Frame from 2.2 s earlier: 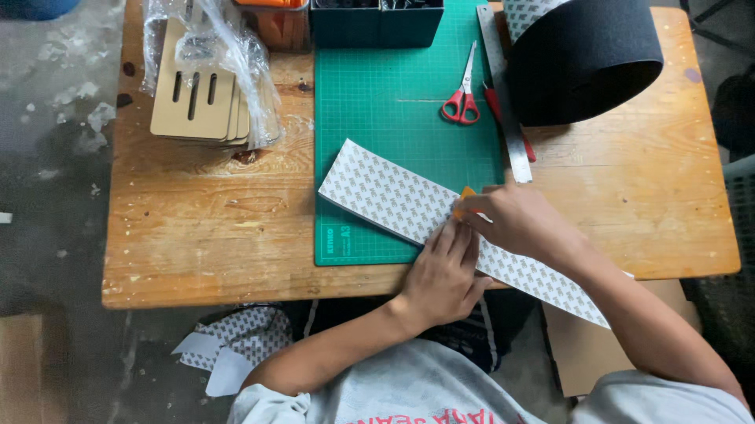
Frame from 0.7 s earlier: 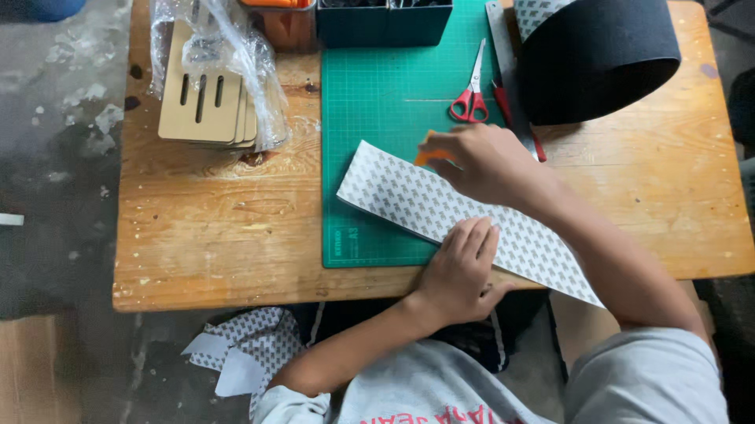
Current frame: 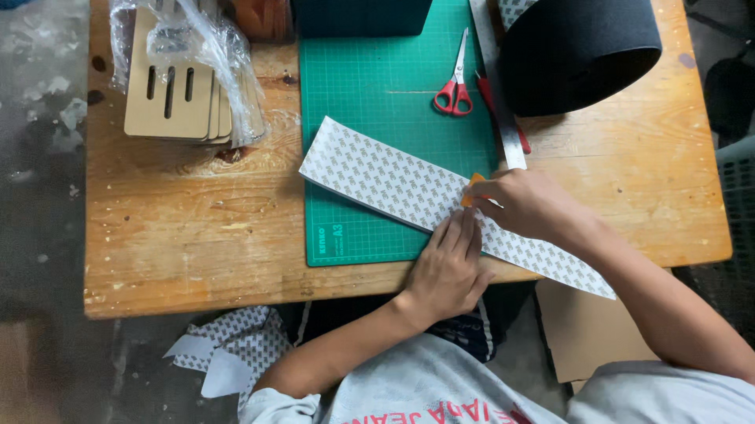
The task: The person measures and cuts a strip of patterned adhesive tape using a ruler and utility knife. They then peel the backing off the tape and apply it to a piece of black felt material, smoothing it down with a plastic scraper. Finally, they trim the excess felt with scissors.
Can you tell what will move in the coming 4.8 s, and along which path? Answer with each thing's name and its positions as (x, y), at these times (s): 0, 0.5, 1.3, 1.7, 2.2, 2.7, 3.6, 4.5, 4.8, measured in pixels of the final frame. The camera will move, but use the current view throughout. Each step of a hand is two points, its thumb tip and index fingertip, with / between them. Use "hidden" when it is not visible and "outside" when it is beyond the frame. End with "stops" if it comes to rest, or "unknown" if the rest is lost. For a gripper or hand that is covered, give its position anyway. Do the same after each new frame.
black felt strip with patterned adhesive tape: (462, 212) (458, 212) (458, 211) (466, 210) (467, 210) (467, 210) (467, 210) (465, 212) (458, 177)
orange plastic scraper: (477, 188) (414, 163) (355, 137) (405, 194) (487, 227) (410, 218) (487, 201) (432, 131) (432, 131)
left hand: (496, 275)/(478, 224) (494, 292)/(478, 224) (468, 266)/(460, 233) (377, 208)/(375, 171) (381, 202)/(380, 173) (383, 203)/(381, 173) (386, 210)/(383, 178) (461, 238)/(464, 221) (471, 277)/(449, 241)
right hand: (475, 204)/(473, 202) (412, 179)/(419, 182) (360, 153)/(353, 149) (404, 214)/(404, 208) (485, 242)/(477, 242) (410, 234)/(399, 229) (472, 210)/(473, 184) (493, 230)/(483, 224) (508, 174)/(493, 165)

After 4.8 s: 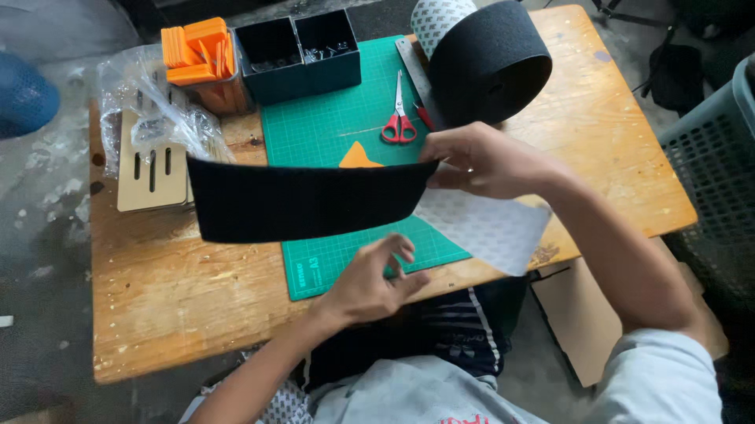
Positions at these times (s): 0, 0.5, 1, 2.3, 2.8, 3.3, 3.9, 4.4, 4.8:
black felt strip with patterned adhesive tape: (407, 191) (403, 205) (401, 215) (379, 181) (379, 187) (362, 181) (362, 185) (355, 149) (344, 164)
red-handled scissors: (399, 114) (399, 114) (398, 103) (422, 251) (411, 242) (440, 248) (454, 153) (421, 84) (415, 225)
left hand: (425, 275)/(407, 248) (403, 220)/(401, 254) (408, 228)/(401, 263) (381, 198)/(390, 240) (381, 201)/(374, 251) (352, 202)/(382, 237) (439, 269)/(439, 286) (363, 172)/(364, 153) (355, 183)/(356, 174)
right hand: (435, 178)/(420, 173) (397, 118)/(407, 127) (394, 131)/(406, 122) (418, 293)/(429, 273) (410, 283)/(398, 254) (413, 278)/(424, 252) (405, 183)/(426, 178) (390, 122)/(405, 114) (410, 267)/(405, 235)

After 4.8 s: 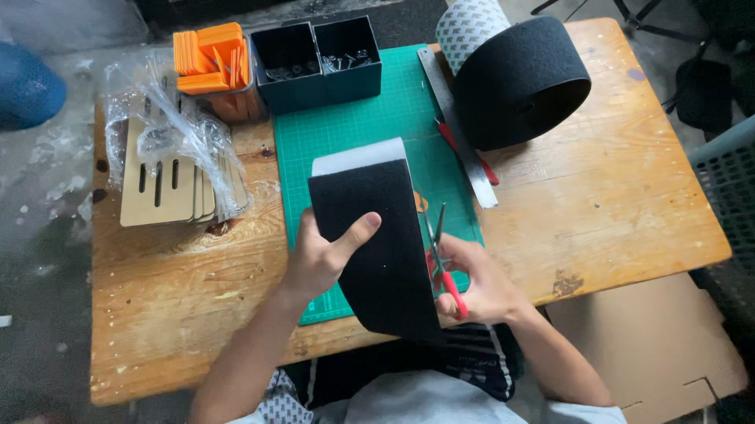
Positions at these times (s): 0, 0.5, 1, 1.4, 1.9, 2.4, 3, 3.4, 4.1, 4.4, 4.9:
black felt strip with patterned adhesive tape: (362, 187) (372, 199) (376, 206) (368, 201) (371, 202) (373, 201) (371, 204) (372, 206) (375, 208) stops
red-handled scissors: (438, 259) (435, 272) (436, 269) (434, 274) (434, 269) (435, 264) (435, 258) (435, 255) (436, 249) (436, 247) (436, 243)
left hand: (377, 216)/(377, 204) (383, 226)/(383, 213) (390, 235)/(387, 215) (382, 230)/(380, 212) (387, 231)/(385, 223) (384, 233)/(385, 219) (387, 233)/(389, 214) (383, 236)/(388, 219) (387, 237)/(392, 216) (390, 239)/(392, 218) (396, 241)/(395, 220)
right hand: (432, 307)/(425, 266) (427, 324)/(437, 290) (426, 317)/(438, 291) (425, 326)/(435, 290) (427, 320)/(441, 292) (425, 314)/(438, 287) (425, 306)/(434, 283) (423, 302)/(435, 278) (422, 294)/(434, 275) (422, 290)/(434, 273) (423, 288)/(436, 269)

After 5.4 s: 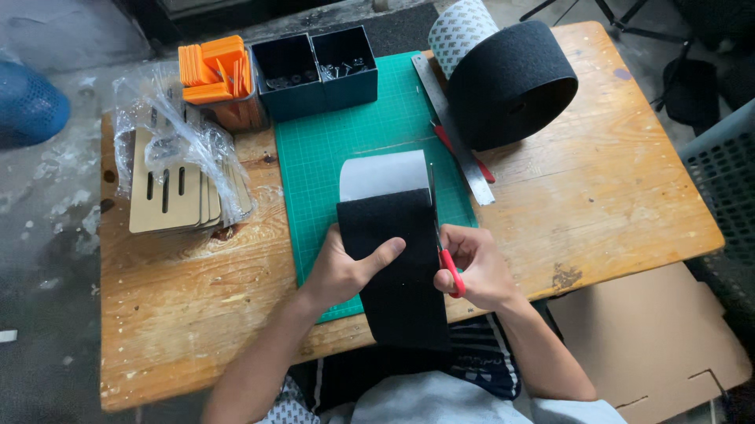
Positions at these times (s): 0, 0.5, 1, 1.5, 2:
black felt strip with patterned adhesive tape: (385, 211) (389, 213) (391, 214) (395, 217) (402, 213)
red-handled scissors: (440, 239) (442, 235) (442, 231) (446, 231) (464, 236)
right hand: (429, 277)/(440, 263) (431, 274)/(441, 260) (428, 272)/(444, 257) (433, 268)/(444, 256) (459, 286)/(459, 267)

